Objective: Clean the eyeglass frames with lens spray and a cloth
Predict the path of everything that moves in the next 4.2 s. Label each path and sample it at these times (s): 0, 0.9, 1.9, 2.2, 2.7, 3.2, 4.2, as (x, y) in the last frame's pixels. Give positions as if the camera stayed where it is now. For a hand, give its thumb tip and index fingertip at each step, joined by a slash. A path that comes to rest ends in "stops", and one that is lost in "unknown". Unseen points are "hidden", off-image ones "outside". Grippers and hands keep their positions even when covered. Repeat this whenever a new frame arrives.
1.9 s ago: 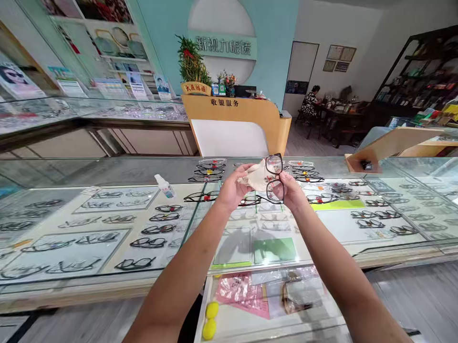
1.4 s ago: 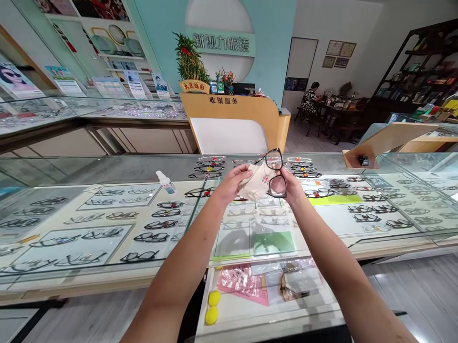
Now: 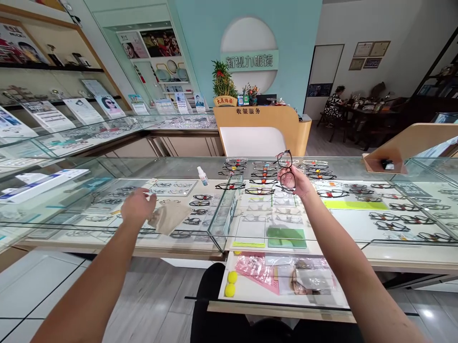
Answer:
dark-framed eyeglasses: (286, 170) (290, 135) (267, 108) (268, 107) (265, 110) (266, 111) (272, 111)
left hand: (166, 188)/(154, 193) (282, 144)/(270, 107) (261, 118)/(241, 98) (260, 116)/(243, 96) (261, 118)/(244, 98) (261, 118)/(244, 99) (261, 121)/(247, 108)
right hand: (290, 166)/(288, 168) (292, 121)/(293, 139) (283, 122)/(295, 94) (284, 119)/(296, 96) (281, 124)/(287, 106) (281, 124)/(286, 110) (284, 119)/(294, 97)

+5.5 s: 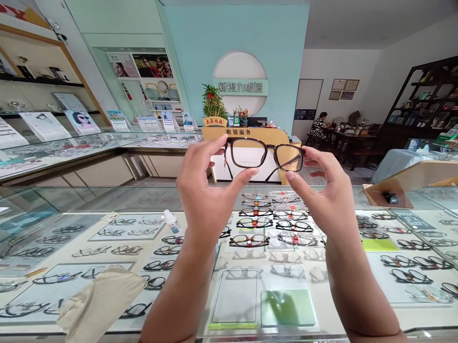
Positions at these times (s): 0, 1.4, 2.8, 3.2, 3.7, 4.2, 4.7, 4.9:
dark-framed eyeglasses: (266, 155) (266, 153) (278, 161) (275, 161) (270, 160) (270, 158) (276, 163) (271, 161)
left hand: (262, 169)/(232, 138) (261, 177)/(227, 137) (274, 185)/(228, 137) (269, 182)/(233, 139) (264, 181)/(230, 137) (254, 163)/(240, 141) (258, 151)/(273, 164) (261, 154)/(277, 171)
right hand: (289, 173)/(297, 148) (284, 179)/(313, 140) (330, 156)/(317, 146) (325, 154)/(310, 152) (314, 153)/(305, 158) (317, 155)/(305, 157) (273, 184)/(267, 177) (274, 181)/(266, 178)

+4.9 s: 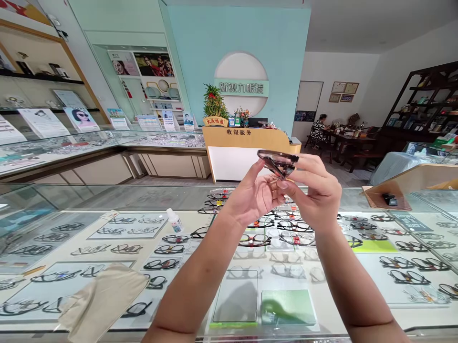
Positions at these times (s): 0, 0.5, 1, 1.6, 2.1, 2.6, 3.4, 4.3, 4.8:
beige cleaning cloth: (102, 301) (102, 301) (102, 301) (102, 301) (102, 301) (102, 301) (104, 307) (93, 323) (115, 306)
dark-framed eyeglasses: (278, 162) (257, 167) (219, 216) (217, 222) stops
dark-framed eyeglasses: hidden (216, 210) (216, 210) (216, 210) (217, 208) (246, 218) (279, 220) (274, 221) (277, 217)
left hand: (267, 154)/(281, 171) (87, 141)/(88, 163) outside outside outside unknown
right hand: (280, 180)/(272, 177) (260, 183)/(261, 182) (222, 220)/(222, 219) (212, 219)/(215, 220) (214, 210)/(215, 207) (241, 225)/(244, 222) (281, 234)/(275, 225) (281, 235)/(273, 228) (282, 229)/(276, 220)

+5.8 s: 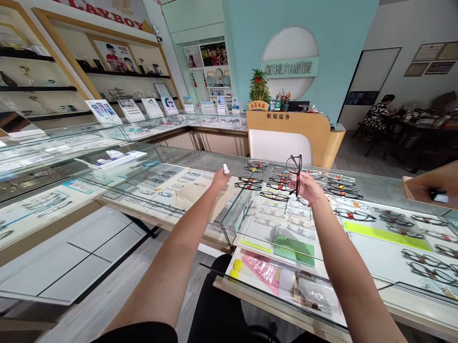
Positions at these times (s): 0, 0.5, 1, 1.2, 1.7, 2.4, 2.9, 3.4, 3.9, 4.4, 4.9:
dark-framed eyeglasses: (296, 176) (297, 164) (287, 165) (291, 169) (296, 168) (302, 167) (311, 164) (323, 163) (301, 163) (290, 165) (299, 164)
small white spray bottle: (226, 171) (277, 165) (278, 172) (281, 174) (280, 174) (266, 162) (287, 178) (279, 168) (274, 165) (278, 167) (279, 168)
left hand: (234, 174)/(228, 173) (289, 166)/(286, 165) (288, 169)/(285, 170) (285, 170)/(287, 171) (285, 170)/(288, 170) (278, 158)/(271, 161) (298, 179)/(296, 178) (285, 166)/(281, 164) (271, 152)/(279, 166) (283, 163)/(280, 171) (286, 166)/(282, 172)
right hand: (298, 176)/(293, 174) (297, 165)/(298, 166) (291, 168)/(293, 171) (292, 164)/(292, 178) (298, 164)/(300, 171) (305, 162)/(303, 167) (315, 159)/(313, 164) (328, 156)/(325, 163) (300, 165)/(302, 167) (290, 170)/(292, 174) (299, 164)/(301, 168)

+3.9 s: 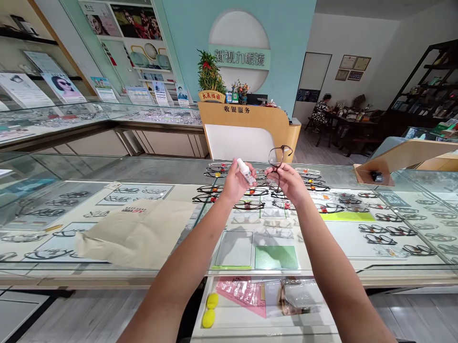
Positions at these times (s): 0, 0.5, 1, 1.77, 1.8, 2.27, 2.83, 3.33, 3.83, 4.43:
beige cleaning cloth: (136, 232) (136, 232) (136, 232) (136, 232) (136, 232) (136, 232) (142, 237) (133, 255) (220, 211) (274, 183)
dark-framed eyeglasses: (277, 167) (264, 170) (275, 167) (276, 169) (276, 169) (276, 169) (274, 170) (274, 171) (273, 171) (279, 164)
small white spray bottle: (245, 172) (249, 173) (252, 175) (182, 175) (181, 175) (184, 178) stops
left hand: (239, 156)/(251, 171) (256, 169)/(252, 177) (259, 172)/(255, 178) (193, 176)/(187, 175) (192, 177)/(187, 176) (175, 187)/(172, 187) (156, 222)/(150, 233) (157, 196)/(154, 200) unknown
right hand: (277, 169)/(278, 171) (266, 177)/(268, 180) (275, 168)/(277, 171) (277, 167)/(277, 169) (277, 167)/(277, 170) (279, 168)/(279, 170) (277, 170)/(277, 170) (276, 171)/(274, 171) (275, 172)/(276, 175) (275, 167)/(277, 171)

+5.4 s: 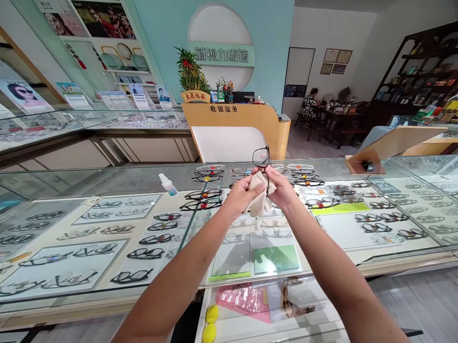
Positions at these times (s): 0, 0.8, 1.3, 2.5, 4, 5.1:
beige cleaning cloth: (260, 194) (259, 199) (258, 199) (262, 195) (249, 194) (253, 190)
dark-framed eyeglasses: (262, 167) (262, 167) (259, 168) (264, 165) (256, 179) (259, 184)
left hand: (268, 184)/(266, 181) (261, 178)/(260, 187) (266, 181)/(259, 183) (253, 171)/(255, 185) (248, 169)/(250, 177) (261, 181)/(254, 173)
right hand: (265, 168)/(262, 172) (265, 169)/(266, 174) (260, 173)/(261, 176) (265, 168)/(265, 172) (259, 182)/(256, 187) (261, 180)/(258, 184)

